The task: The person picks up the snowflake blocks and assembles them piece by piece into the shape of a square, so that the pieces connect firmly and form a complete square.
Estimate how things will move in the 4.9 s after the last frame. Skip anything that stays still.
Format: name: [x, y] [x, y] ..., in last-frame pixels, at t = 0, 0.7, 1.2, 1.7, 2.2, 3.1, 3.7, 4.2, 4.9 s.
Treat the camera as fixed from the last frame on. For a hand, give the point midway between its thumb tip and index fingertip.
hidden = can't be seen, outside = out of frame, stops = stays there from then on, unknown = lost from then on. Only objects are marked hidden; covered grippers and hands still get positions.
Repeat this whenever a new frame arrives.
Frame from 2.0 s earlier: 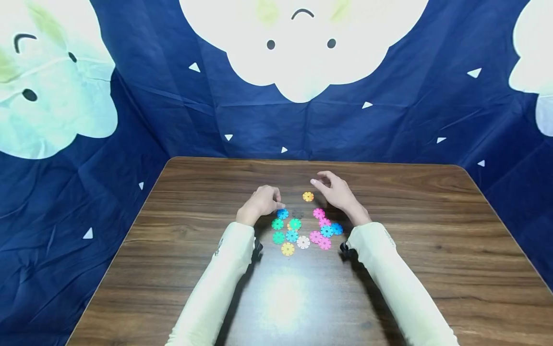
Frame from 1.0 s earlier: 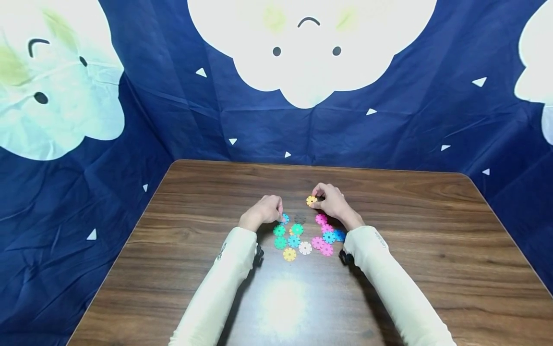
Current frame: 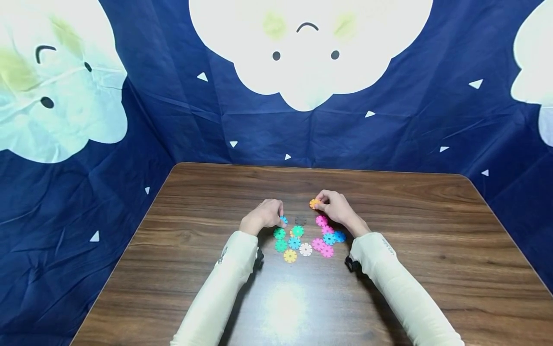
light blue snowflake block: [283, 220] [293, 206] [296, 204] [296, 205] [298, 208] [289, 206] [287, 205] [293, 209] [296, 211]
orange snowflake block: [314, 204] [310, 203] [307, 204] [305, 204] [306, 205] [298, 205] [297, 204] [301, 207] [306, 209]
pink snowflake block: [321, 221] [321, 221] [321, 221] [321, 221] [321, 221] [321, 221] [322, 221] [320, 213] [316, 211]
left hand: [276, 222] [284, 204] [289, 202] [288, 203] [289, 203] [280, 202] [280, 202] [285, 207] [289, 208]
right hand: [308, 204] [305, 204] [301, 205] [300, 206] [299, 208] [315, 214] [317, 221] [317, 213] [311, 210]

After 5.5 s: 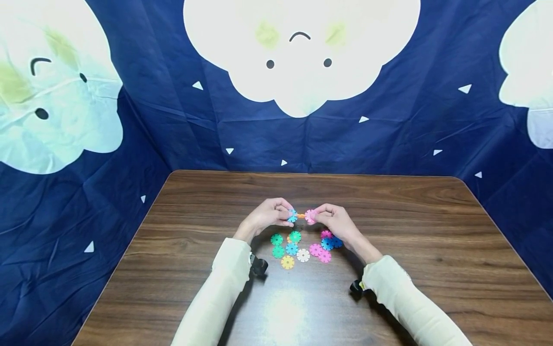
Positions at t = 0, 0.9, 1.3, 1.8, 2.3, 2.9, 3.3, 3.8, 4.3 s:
blue snowflake block: [327, 244] [327, 244] [327, 244] [327, 244] [327, 244] [328, 241] [325, 226] [321, 221] [320, 221]
right hand: [306, 216] [305, 216] [304, 212] [316, 220] [320, 243] [321, 243] [318, 228] [315, 224] [313, 223]

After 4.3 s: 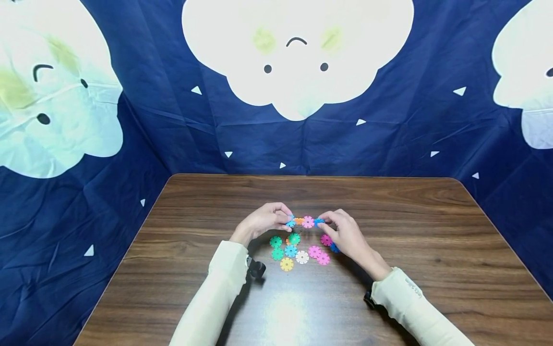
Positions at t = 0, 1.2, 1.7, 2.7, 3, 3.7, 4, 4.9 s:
pink snowflake block: [327, 240] [327, 240] [327, 240] [325, 231] [324, 224] [323, 228] [321, 228] [321, 223]
right hand: [311, 224] [307, 228] [319, 232] [320, 230] [319, 224] [318, 227] [318, 226] [315, 223]

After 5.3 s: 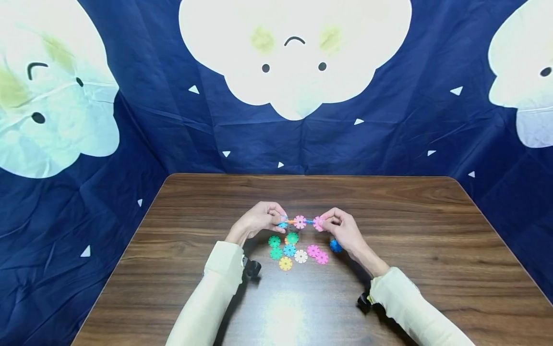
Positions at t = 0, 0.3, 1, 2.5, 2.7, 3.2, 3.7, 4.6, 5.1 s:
light blue snowflake block: [283, 224] [284, 225] [286, 245] [288, 250] [291, 251] [299, 256] [302, 260] [301, 259] [299, 257]
orange snowflake block: [291, 221] [292, 222] [293, 239] [294, 241] [295, 241] [300, 246] [303, 249] [302, 248] [299, 246]
pink snowflake block: [300, 222] [300, 222] [301, 233] [298, 233] [300, 233] [302, 236] [304, 240] [302, 239] [299, 237]
blue snowflake block: [309, 222] [310, 221] [308, 227] [301, 224] [303, 224] [303, 227] [304, 230] [303, 230] [299, 228]
pink snowflake block: [319, 223] [318, 221] [315, 221] [306, 216] [307, 216] [305, 219] [304, 221] [303, 221] [300, 220]
blue snowflake block: [335, 245] [335, 245] [335, 245] [324, 221] [320, 219] [316, 219] [314, 220] stops
left hand: [278, 221] [278, 222] [293, 229] [291, 226] stops

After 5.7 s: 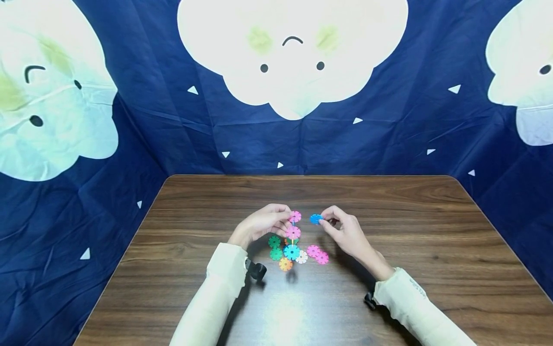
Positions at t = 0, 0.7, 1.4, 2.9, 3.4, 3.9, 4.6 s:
light blue snowflake block: [292, 252] [300, 259] [302, 258] [297, 257] [296, 258] [296, 261] [299, 265]
orange snowflake block: [293, 241] [300, 249] [302, 248] [296, 247] [295, 248] [296, 250] [299, 254]
pink snowflake block: [294, 233] [300, 239] [302, 239] [295, 238] [294, 238] [295, 241] [298, 244]
blue snowflake block: [316, 219] [312, 222] [310, 222] [306, 219] [304, 219] [307, 221] [308, 225]
pink snowflake block: [313, 252] [313, 252] [313, 252] [313, 252] [311, 254] [318, 227] [318, 226]
right hand: [312, 221] [307, 222] [306, 226] [310, 254] [305, 254] [313, 227] [312, 225]

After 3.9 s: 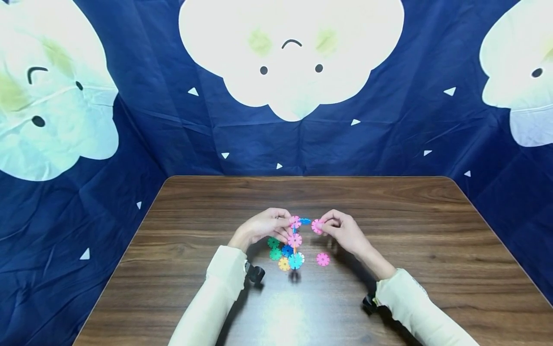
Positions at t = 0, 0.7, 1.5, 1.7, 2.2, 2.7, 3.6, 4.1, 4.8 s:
light blue snowflake block: [296, 260] [298, 264] [298, 260] [295, 258] [285, 254] [284, 258] [286, 262] [285, 264] [282, 265]
orange snowflake block: [296, 250] [298, 254] [297, 249] [293, 247] [283, 244] [282, 249] [285, 251] [285, 253] [282, 254]
pink snowflake block: [295, 240] [297, 244] [296, 240] [292, 238] [280, 235] [281, 239] [285, 241] stops
blue snowflake block: [295, 231] [298, 233] [296, 230] [291, 228] [279, 226] [280, 230] [285, 233] stops
pink snowflake block: [295, 222] [299, 225] [296, 221] [291, 220] [279, 218] [280, 221] [286, 225] stops
blue snowflake block: [306, 221] [307, 225] [304, 220] [300, 219] [287, 216] [289, 220] [294, 223] stops
pink snowflake block: [317, 227] [317, 226] [313, 221] [309, 219] [297, 215] [298, 220] [304, 223] stops
pink snowflake block: [323, 259] [323, 259] [323, 259] [323, 259] [322, 260] [322, 247] [316, 222] stops
left hand: [287, 225] [289, 227] [286, 224] [282, 222] [270, 220] [270, 223] [278, 224] stops
right hand: [312, 226] [311, 225] [308, 218] [312, 225] [315, 262] [314, 251] [310, 225] [308, 226] [305, 225]

